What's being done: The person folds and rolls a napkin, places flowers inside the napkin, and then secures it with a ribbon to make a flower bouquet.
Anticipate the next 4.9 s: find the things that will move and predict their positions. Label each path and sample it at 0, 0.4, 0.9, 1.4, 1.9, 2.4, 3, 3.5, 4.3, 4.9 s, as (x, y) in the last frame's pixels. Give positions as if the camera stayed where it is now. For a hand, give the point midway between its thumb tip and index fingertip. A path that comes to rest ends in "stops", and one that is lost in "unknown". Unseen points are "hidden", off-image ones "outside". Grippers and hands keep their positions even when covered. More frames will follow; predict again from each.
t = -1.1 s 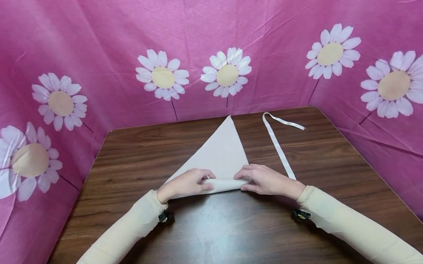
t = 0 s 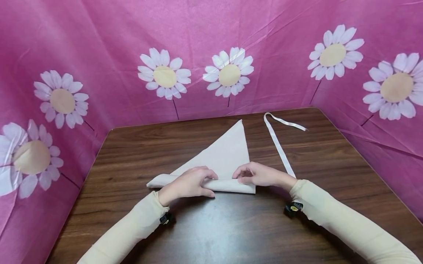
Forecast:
left hand: (220, 190) (220, 188) (218, 183) (218, 181) (216, 179) (211, 178) (209, 178) (214, 180) (218, 183) (218, 179)
right hand: (241, 183) (241, 182) (247, 173) (245, 180) (246, 177) (247, 175) (238, 185) (239, 185) (238, 176) (239, 180)

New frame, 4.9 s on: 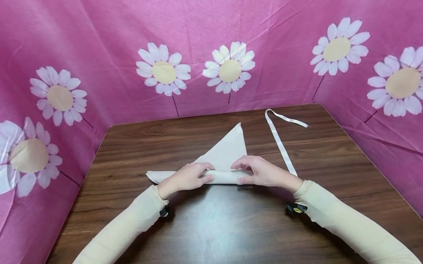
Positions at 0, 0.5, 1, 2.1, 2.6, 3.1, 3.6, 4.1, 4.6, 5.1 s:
cream cloth napkin: (219, 165) (219, 166) (220, 167) (219, 172) stops
left hand: (218, 177) (218, 175) (217, 180) (212, 181) (209, 174) (217, 179) stops

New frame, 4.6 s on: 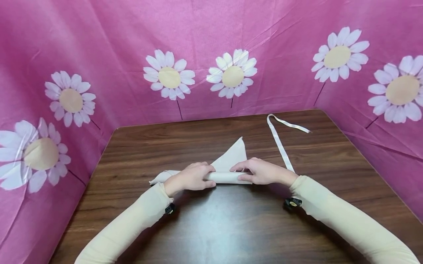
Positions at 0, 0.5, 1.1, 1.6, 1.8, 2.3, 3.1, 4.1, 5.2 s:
left hand: (219, 182) (219, 183) (221, 174) (218, 172) (218, 171) (217, 171) (225, 177) stops
right hand: (239, 178) (238, 175) (240, 174) (242, 171) (244, 170) (242, 176) (242, 174) (243, 172) (245, 171)

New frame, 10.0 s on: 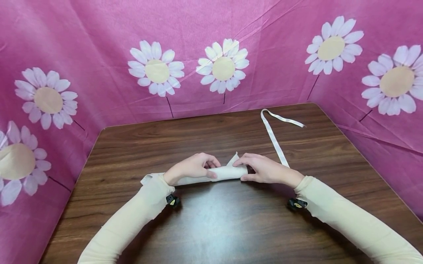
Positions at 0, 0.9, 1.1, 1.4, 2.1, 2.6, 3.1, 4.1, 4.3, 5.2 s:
cream cloth napkin: (216, 172) (214, 171) (214, 171) (214, 172) (214, 172) (215, 171) (211, 174) (206, 175) (203, 175) (200, 172)
left hand: (222, 174) (225, 175) (226, 177) (227, 177) (228, 176) (230, 174) (229, 172) (227, 168) (223, 166) (213, 189)
right hand: (241, 174) (241, 166) (242, 165) (243, 165) (242, 172) (243, 169) (243, 168) (243, 167) (243, 160) (226, 166)

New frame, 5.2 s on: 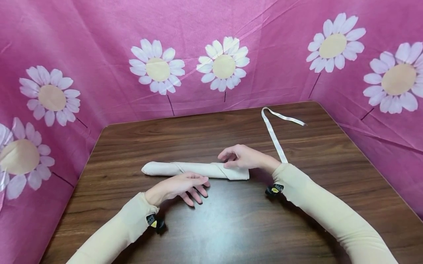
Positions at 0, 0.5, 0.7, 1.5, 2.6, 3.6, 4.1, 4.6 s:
cream cloth napkin: (200, 169) (209, 163) (211, 160) stops
left hand: (212, 186) (212, 176) (213, 170) (214, 141) stops
right hand: (226, 164) (225, 170) (226, 167) (223, 164) (222, 165) (262, 159) (288, 154) (284, 155)

